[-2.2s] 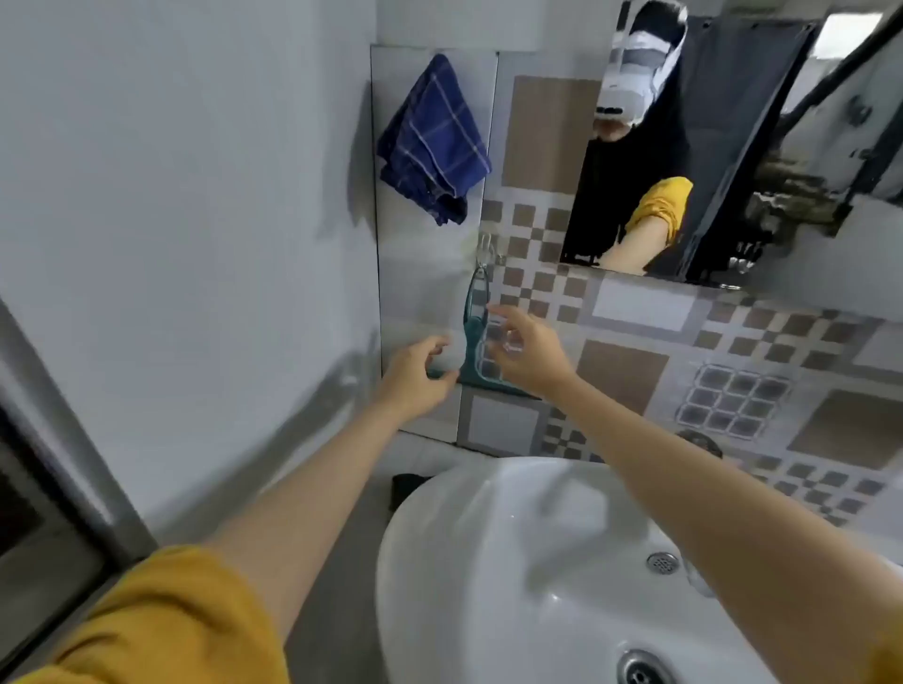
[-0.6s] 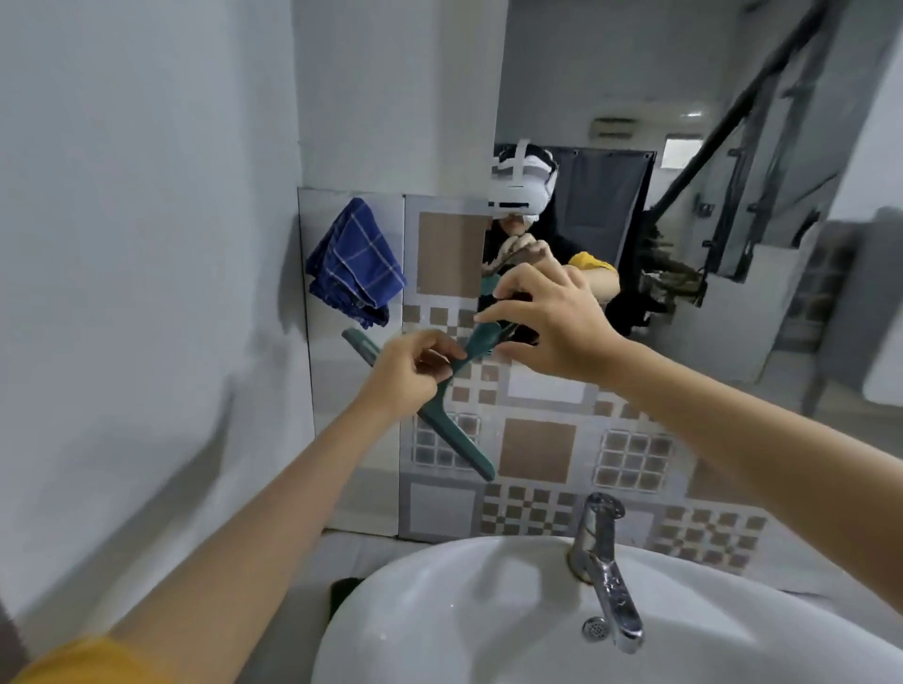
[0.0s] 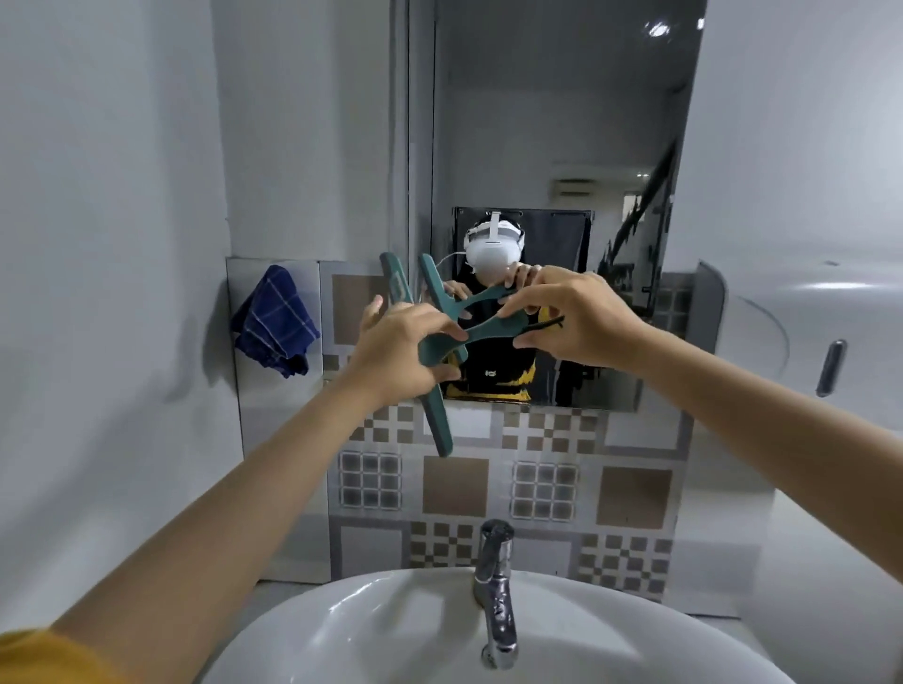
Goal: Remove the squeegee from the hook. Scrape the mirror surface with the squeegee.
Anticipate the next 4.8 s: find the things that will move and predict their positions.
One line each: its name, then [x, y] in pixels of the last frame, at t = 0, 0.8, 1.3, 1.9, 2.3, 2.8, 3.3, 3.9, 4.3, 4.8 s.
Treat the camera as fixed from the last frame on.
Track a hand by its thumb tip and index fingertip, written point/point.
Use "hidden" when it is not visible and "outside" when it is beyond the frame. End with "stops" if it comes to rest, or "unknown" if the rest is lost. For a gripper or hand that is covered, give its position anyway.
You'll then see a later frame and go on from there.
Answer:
teal squeegee: [454, 338] [530, 213] [451, 16] [439, 25] [462, 21] [562, 28] [687, 32] [652, 92] [576, 120] [457, 142]
left hand: [458, 368]/[461, 336] [492, 259]/[475, 207] [416, 269]/[389, 178] [408, 294]/[392, 208] [411, 284]/[390, 212] [406, 292]/[391, 210] [411, 276]/[396, 196] [413, 282]/[397, 208] [403, 291]/[394, 206] [402, 306]/[390, 230]
right hand: [516, 345]/[498, 312] [575, 224]/[569, 203] [485, 18]/[481, 7] [469, 23]/[467, 12] [492, 20]/[490, 8] [595, 36]/[593, 20] [720, 43]/[721, 41] [648, 106]/[650, 107] [570, 130]/[583, 123] [456, 160]/[461, 163]

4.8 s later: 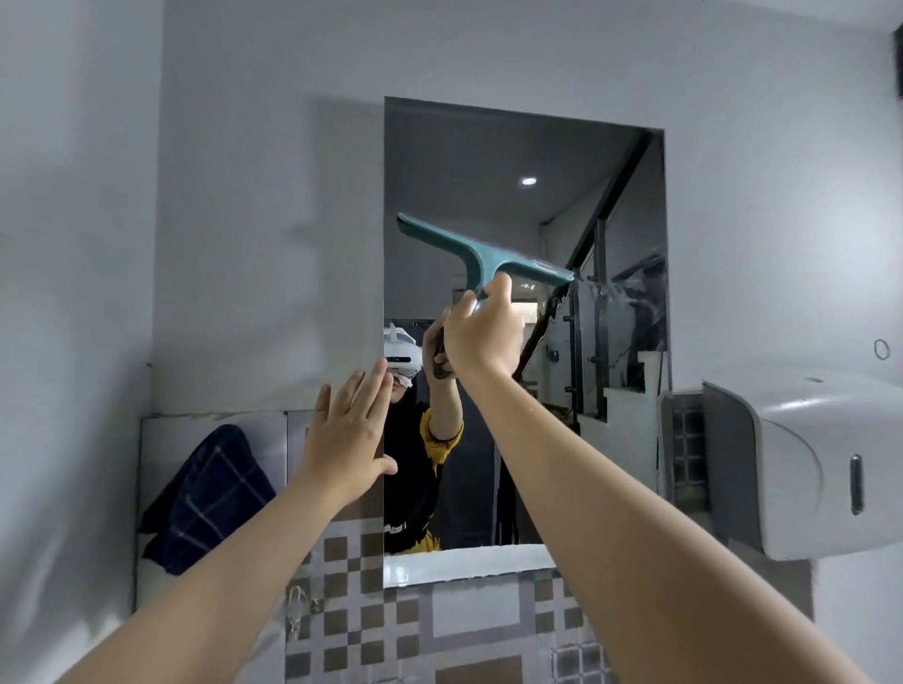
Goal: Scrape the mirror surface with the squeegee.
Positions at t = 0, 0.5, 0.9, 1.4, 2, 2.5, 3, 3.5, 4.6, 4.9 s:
teal squeegee: [481, 274] [423, 286] [453, 294] [515, 307] [629, 334] [643, 364] [600, 397] [516, 414] [482, 427] [519, 431]
left hand: [403, 459]/[388, 368] [394, 469]/[386, 373] [384, 489]/[379, 405] [391, 521]/[380, 420] [387, 529]/[373, 427] [388, 499]/[379, 414] [390, 522]/[380, 425] [383, 550]/[380, 438] [381, 587]/[379, 496] [379, 588]/[378, 497]
right hand: [480, 291]/[482, 295] [420, 313]/[428, 311] [470, 320]/[474, 306] [542, 333]/[538, 312] [661, 359]/[653, 340] [656, 395]/[657, 382] [591, 410]/[596, 416] [500, 426]/[505, 434] [488, 474]/[498, 456] [544, 477]/[551, 462]

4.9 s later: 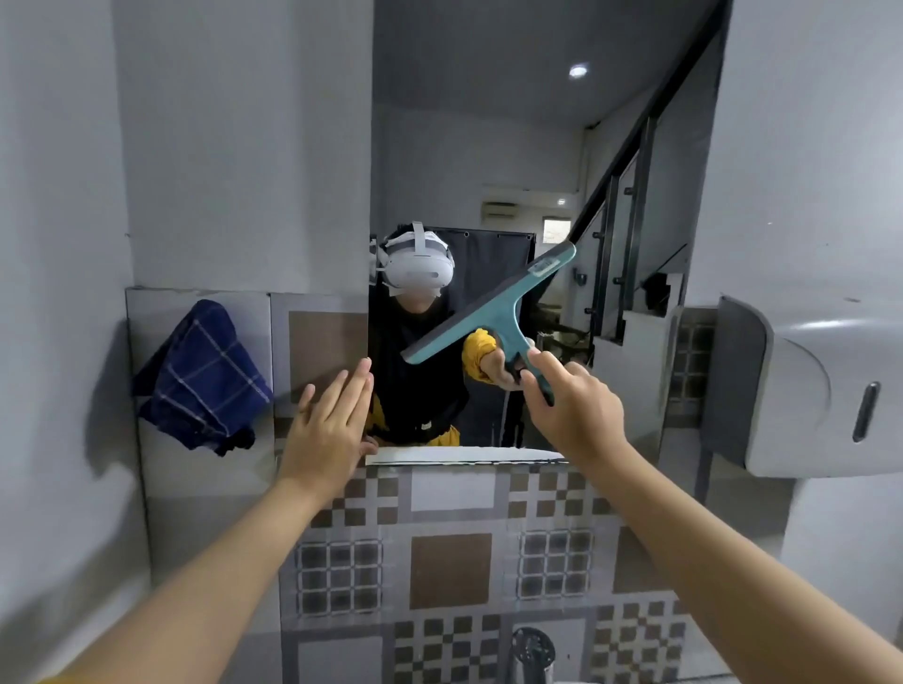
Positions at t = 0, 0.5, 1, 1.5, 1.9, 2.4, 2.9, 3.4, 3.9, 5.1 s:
teal squeegee: [508, 330] [624, 360] [637, 399] [596, 425] [528, 421] [467, 423] [445, 434] [451, 431] [462, 464] [547, 490]
left hand: [363, 466]/[364, 385] [364, 463]/[362, 384] [360, 460]/[366, 384] [363, 464]/[367, 386] [367, 467]/[366, 386] [358, 483]/[364, 396] [355, 473]/[350, 404] [348, 458]/[346, 383] [343, 473]/[348, 399] [346, 474]/[364, 407]
right hand: [528, 377]/[537, 363] [645, 407]/[648, 382] [644, 445]/[653, 436] [584, 439]/[586, 447] [514, 431]/[517, 440] [450, 443]/[455, 450] [430, 470]/[441, 471] [443, 476]/[455, 465] [464, 519]/[473, 506] [566, 547]/[573, 529]

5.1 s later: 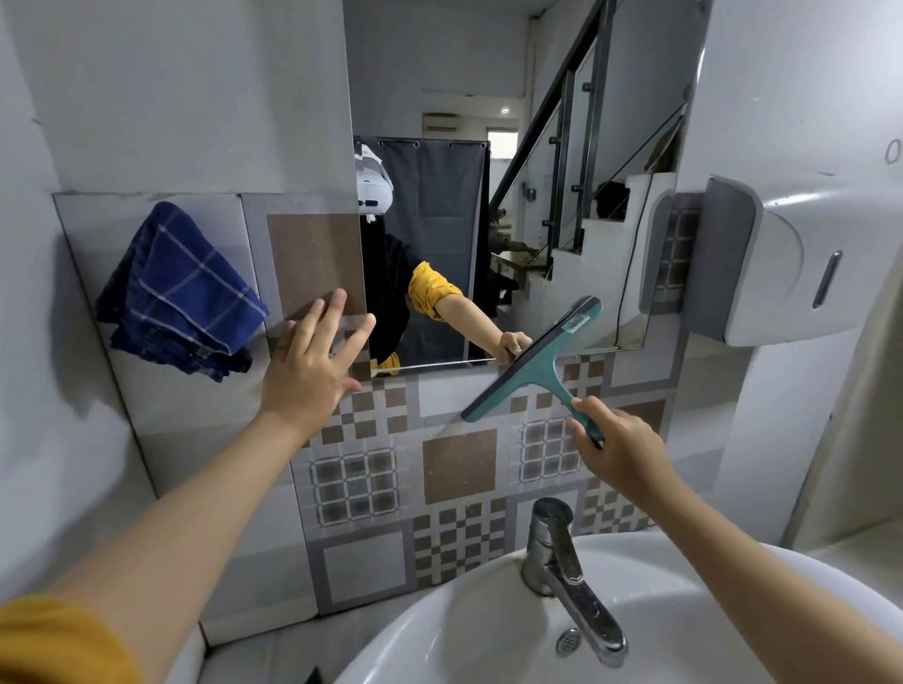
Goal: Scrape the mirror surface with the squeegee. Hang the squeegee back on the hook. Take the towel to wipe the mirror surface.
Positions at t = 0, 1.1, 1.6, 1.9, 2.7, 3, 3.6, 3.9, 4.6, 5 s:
teal squeegee: [550, 381] [602, 392] [478, 421] [430, 446] [307, 528] [303, 526] [307, 524] [297, 519] [305, 496] [305, 496]
left hand: [351, 389]/[362, 319] [348, 393]/[363, 322] [482, 437]/[497, 403] [438, 470]/[454, 453] [317, 553]/[312, 523] [307, 545]/[298, 491] [304, 541]/[296, 488] [294, 534]/[287, 491] [128, 234]/[143, 226] [143, 242]/[150, 224]
right hand: [572, 428]/[577, 412] [616, 438]/[624, 425] [538, 463]/[530, 437] [495, 458]/[488, 440] [327, 456]/[335, 386] [305, 456]/[312, 398] [296, 460]/[300, 408] [297, 441]/[303, 403] [209, 213]/[204, 213] [187, 219]/[184, 224]

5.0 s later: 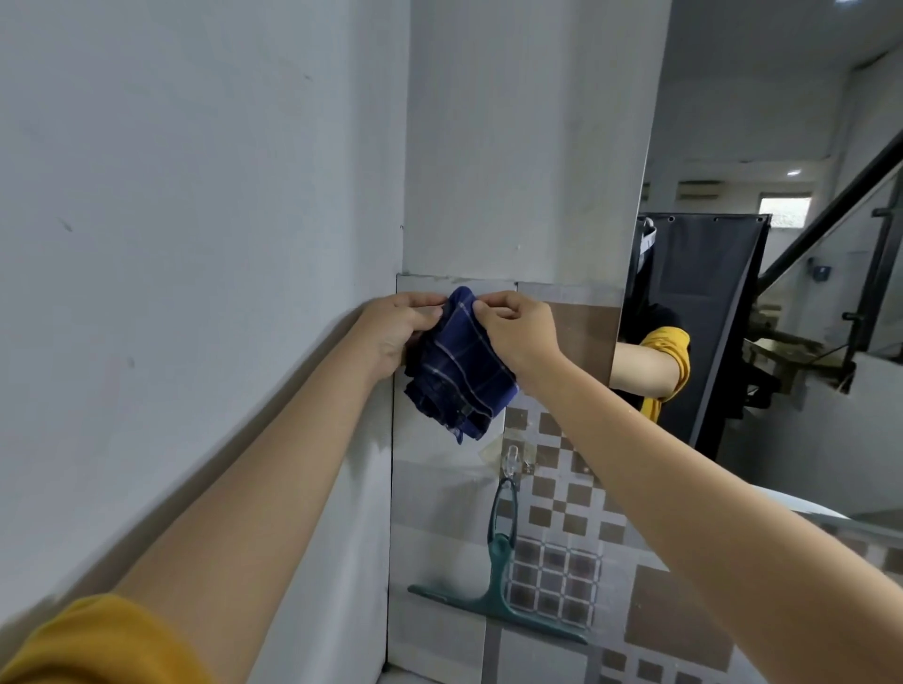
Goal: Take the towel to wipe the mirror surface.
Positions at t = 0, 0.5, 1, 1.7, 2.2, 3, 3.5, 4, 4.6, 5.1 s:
blue plaid towel: [460, 367] [471, 335] [594, 399] [690, 421] [773, 434] [814, 421] outside outside outside outside
left hand: [442, 315]/[449, 302] [451, 281]/[459, 264] [584, 278]/[587, 284] [750, 293]/[774, 274] [833, 337]/[842, 310] [826, 327]/[868, 300] [752, 136]/[694, 67] [682, 125]/[616, 35] [709, 127]/[661, 31] [693, 162]/[649, 48]
right hand: [475, 301]/[472, 305] [476, 278]/[486, 267] [608, 297]/[628, 276] [826, 355]/[849, 289] [883, 350]/outside outside outside outside outside outside

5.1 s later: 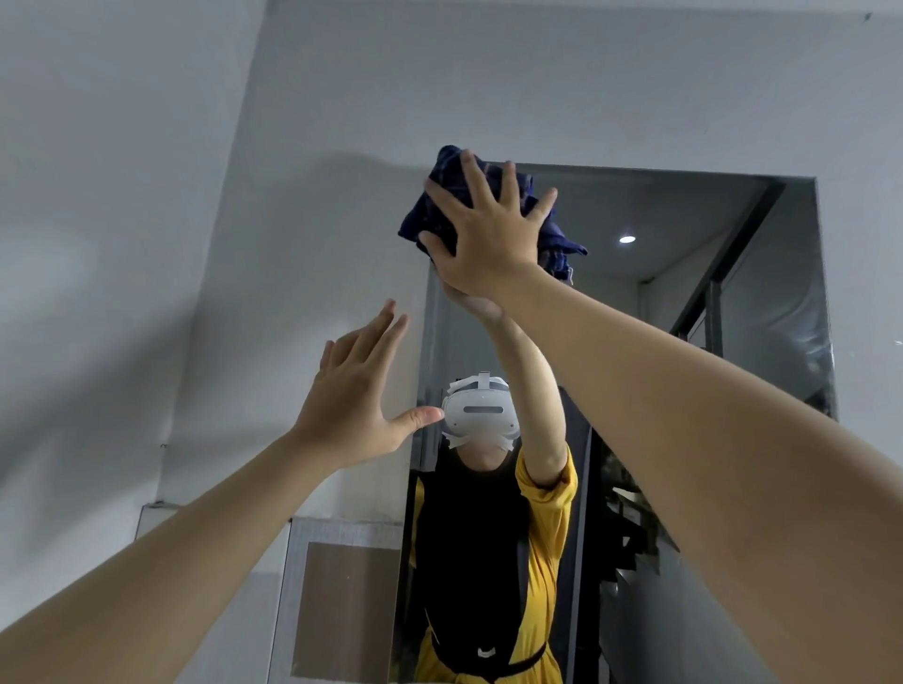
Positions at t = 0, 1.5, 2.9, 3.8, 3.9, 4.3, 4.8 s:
blue plaid towel: [487, 219] [776, 258] [695, 341] [564, 437] [520, 446] [516, 476] [749, 518]
left hand: [444, 414]/[406, 312] [460, 436]/[425, 348] [457, 565]/[435, 441] [417, 651]/[378, 515] [409, 674]/[384, 528] outside/[393, 553] outside/[394, 554]
right hand: [425, 230]/[432, 179] [725, 239]/[760, 199] [627, 353]/[652, 293] [497, 430]/[533, 376] [455, 454]/[482, 394] [449, 512]/[456, 443] [677, 526]/[709, 459]

